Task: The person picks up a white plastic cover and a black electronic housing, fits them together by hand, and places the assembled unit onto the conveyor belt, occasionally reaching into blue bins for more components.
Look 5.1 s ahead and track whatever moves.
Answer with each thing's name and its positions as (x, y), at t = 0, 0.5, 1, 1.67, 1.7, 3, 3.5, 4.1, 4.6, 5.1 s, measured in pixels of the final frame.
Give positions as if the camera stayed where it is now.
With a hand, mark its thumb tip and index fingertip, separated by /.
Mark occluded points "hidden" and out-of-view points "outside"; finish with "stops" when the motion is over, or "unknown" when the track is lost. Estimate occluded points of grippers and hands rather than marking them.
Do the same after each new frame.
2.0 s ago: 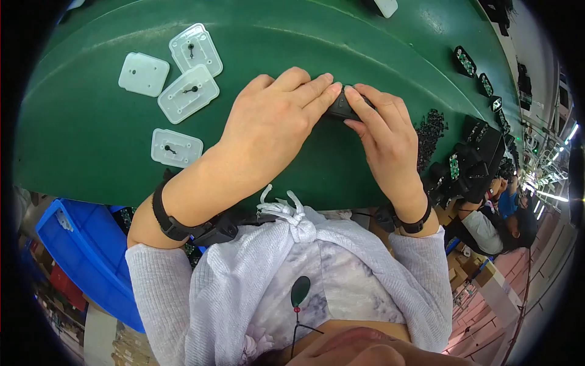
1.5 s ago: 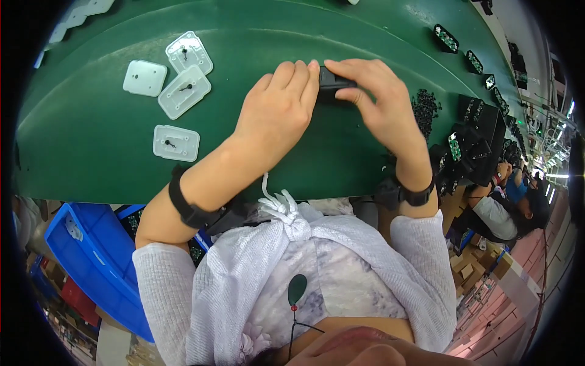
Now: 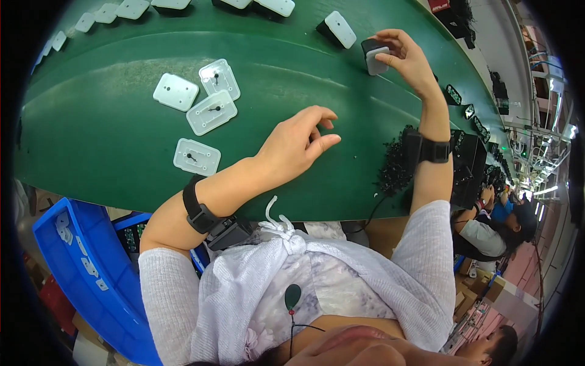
white plastic cover: (378, 61) (370, 47) stops
black electronic housing: (370, 48) (359, 51) stops
white plastic cover: (212, 113) (212, 113) (214, 111) (335, 127) (335, 127) hidden (347, 118) (388, 67) (395, 56) (395, 56)
black electronic housing: (424, 74) (422, 73) (420, 71) (380, 104) (380, 105) (339, 125) (334, 105) (379, 57) stops
white plastic cover: (219, 80) (219, 80) (219, 80) (219, 80) (219, 80) (219, 80) (219, 80) (219, 80) (228, 75) (280, 91)
black electronic housing: (452, 95) (452, 95) (452, 95) (452, 95) (452, 95) (452, 95) (452, 95) (452, 95) (446, 88) (441, 83)
left hand: (335, 139)/(329, 117) (336, 143)/(334, 121) (200, 133)/(202, 98) (313, 134)/(329, 117) (314, 134)/(330, 118) (311, 131)/(319, 104) (335, 120)/(324, 121) (336, 144)/(326, 127) (243, 89)/(218, 72) (273, 105)/(285, 76)
right hand: (381, 48)/(379, 29) (382, 42)/(376, 30) (414, 81)/(420, 61) (385, 111)/(389, 93) (383, 113)/(388, 93) (347, 127)/(339, 102) (349, 109)/(347, 85) (392, 58)/(388, 46) (425, 50)/(423, 45) (436, 85)/(440, 73)

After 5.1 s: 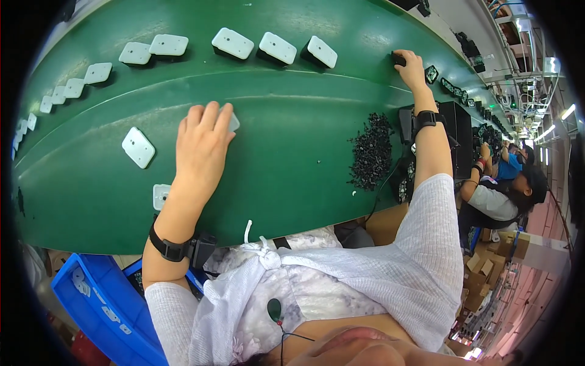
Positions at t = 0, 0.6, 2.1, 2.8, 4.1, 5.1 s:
white plastic cover: (227, 121) (250, 124) hidden (272, 128) (322, 50) (322, 50)
black electronic housing: (399, 60) (341, 99) (253, 130) (262, 111) (312, 57) (312, 57)
left hand: (227, 134)/(228, 105) (241, 137)/(248, 109) (234, 157)/(241, 119) (262, 129)/(261, 129) (239, 192)/(233, 168) (159, 139)/(130, 117)
right hand: (397, 65)/(397, 50) (345, 97)/(342, 82) (263, 141)/(250, 121) (279, 124)/(275, 96) (340, 38)/(342, 27) (287, 46)/(286, 17)

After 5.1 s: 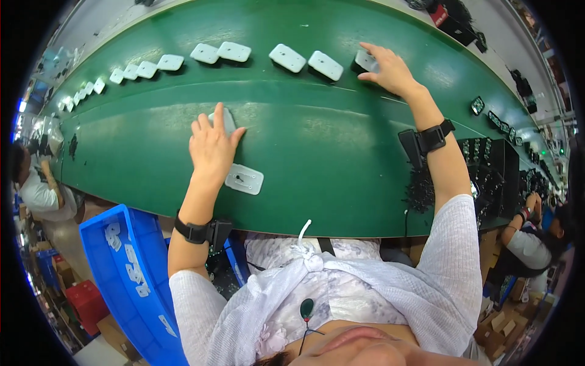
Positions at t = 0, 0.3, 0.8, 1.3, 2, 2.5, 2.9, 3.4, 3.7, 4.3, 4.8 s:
white plastic cover: (223, 123) (218, 128) (288, 126) (316, 137) (320, 143) (326, 134) (331, 127) (402, 91) (418, 85) (412, 75) (412, 75)
black electronic housing: hidden hidden (463, 148) (432, 136) (341, 142) (329, 142) (323, 115) (399, 79) (410, 78) (405, 79) (405, 79)
white plastic cover: (243, 179) (243, 179) (243, 179) (243, 179) (243, 179) (243, 179) (243, 179) (243, 179) (237, 179) (261, 167) (275, 157)
left hand: (241, 129)/(218, 103) (220, 139)/(211, 105) (278, 118)/(285, 114) (308, 146)/(310, 118) (307, 145)/(328, 123) (303, 156)/(327, 132) (324, 138)/(317, 122) (303, 163)/(299, 140) (235, 173)/(218, 164) (262, 170)/(257, 144) (271, 165)/(275, 142)
right hand: (362, 71)/(362, 45) (414, 73)/(421, 53) (452, 151)/(464, 138) (430, 146)/(438, 125) (355, 155)/(349, 132) (344, 154)/(336, 133) (347, 126)/(343, 105) (401, 92)/(403, 73) (414, 78)/(413, 68) (473, 98)/(477, 98) (455, 138)/(458, 122)

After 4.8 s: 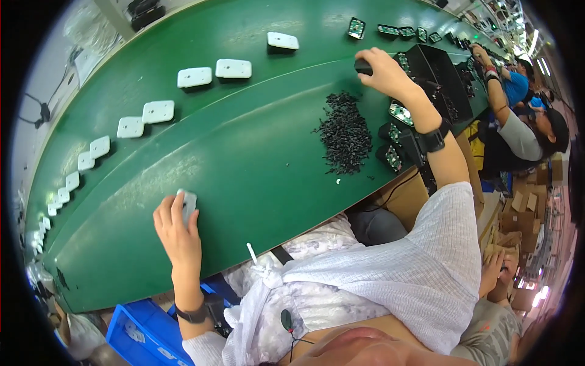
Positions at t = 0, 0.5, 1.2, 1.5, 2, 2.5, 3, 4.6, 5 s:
white plastic cover: (186, 207) (217, 166) (218, 162) (219, 160) (220, 156) (306, 43) (281, 41) stops
black electronic housing: (365, 67) (268, 137) (216, 170) (220, 165) (212, 141) (297, 38) (282, 47) stops
left hand: (192, 212)/(180, 194) (219, 181)/(207, 157) (199, 193)/(207, 163) (220, 189)/(207, 160) (219, 165)/(224, 159) (221, 237)/(213, 226) (226, 230)/(219, 223) (187, 336)/(197, 339) (187, 334)/(190, 330)
right hand: (362, 74)/(358, 56) (283, 142)/(270, 124) (237, 167)/(214, 158) (234, 163)/(212, 151) (222, 152)/(214, 128) (307, 40)/(296, 27) (304, 8)/outside (187, 180)/(186, 183) (188, 181)/(187, 184)

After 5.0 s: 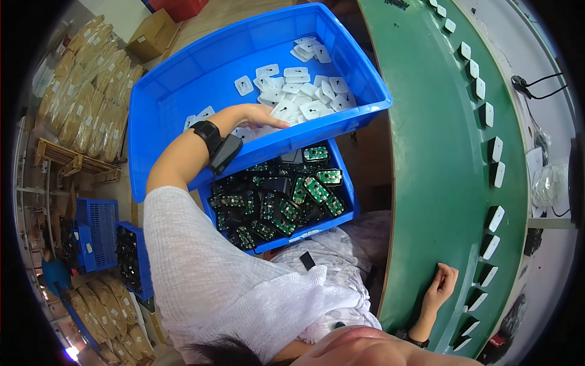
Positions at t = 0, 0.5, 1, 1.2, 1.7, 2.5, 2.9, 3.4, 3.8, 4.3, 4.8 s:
bunch of white plastic covers: (283, 117) (291, 113) (295, 109) (286, 117) (296, 113) (304, 104) (298, 103) (272, 97) (299, 71) (449, 207) (453, 200)
left hand: (287, 129)/(279, 123) (296, 128)/(292, 119) (293, 128)/(290, 116) (286, 122)/(281, 117) (308, 113)/(302, 117) (317, 100)/(311, 100) (307, 101)/(305, 99) (276, 95)/(278, 92) (306, 66)/(314, 61) (461, 215)/(464, 202) (460, 211)/(463, 199)
right hand: (441, 268)/(440, 265) (441, 268)/(440, 265) (441, 268)/(439, 265) (441, 268)/(439, 265) (441, 268)/(440, 265) (440, 270)/(439, 266) (440, 270)/(438, 266) (438, 270)/(439, 264) (439, 267)/(439, 264) (435, 264)/(436, 262) (421, 301)/(425, 299)

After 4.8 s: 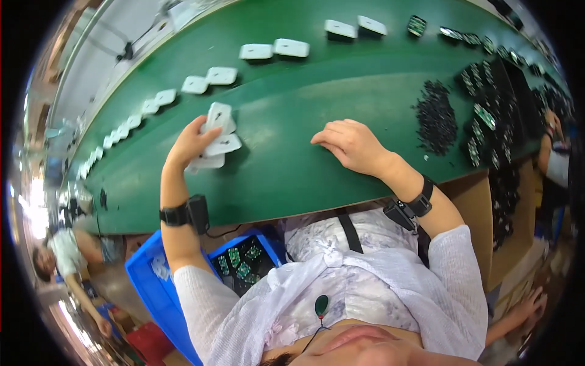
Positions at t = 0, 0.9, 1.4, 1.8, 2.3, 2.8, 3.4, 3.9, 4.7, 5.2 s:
white plastic cover: hidden (231, 123) (251, 122) (299, 133) (321, 134) (331, 123) (343, 110) (384, 42) (378, 27) (378, 27)
black electronic housing: hidden (475, 152) (373, 125) (373, 126) (334, 123) (335, 130) (333, 100) (378, 30) (372, 34) (372, 34)
black electronic housing: (417, 26) (417, 26) (417, 26) (417, 26) (417, 26) (417, 26) (417, 26) (417, 26) (417, 26) (402, 19)
left hand: (219, 129)/(215, 120) (214, 120)/(209, 115) (286, 135)/(282, 113) (285, 145)/(300, 114) (307, 141)/(317, 110) (306, 152)/(325, 125) (338, 120)/(337, 118) (349, 122)/(348, 114) (351, 128)/(350, 119) (342, 123)/(335, 111)
right hand: (324, 142)/(318, 141) (472, 154)/(478, 128) (375, 133)/(381, 106) (385, 134)/(378, 112) (348, 128)/(337, 107) (350, 135)/(332, 117) (348, 111)/(342, 87) (387, 43)/(378, 24) (388, 23)/(376, 15) (414, 32)/(403, 16)

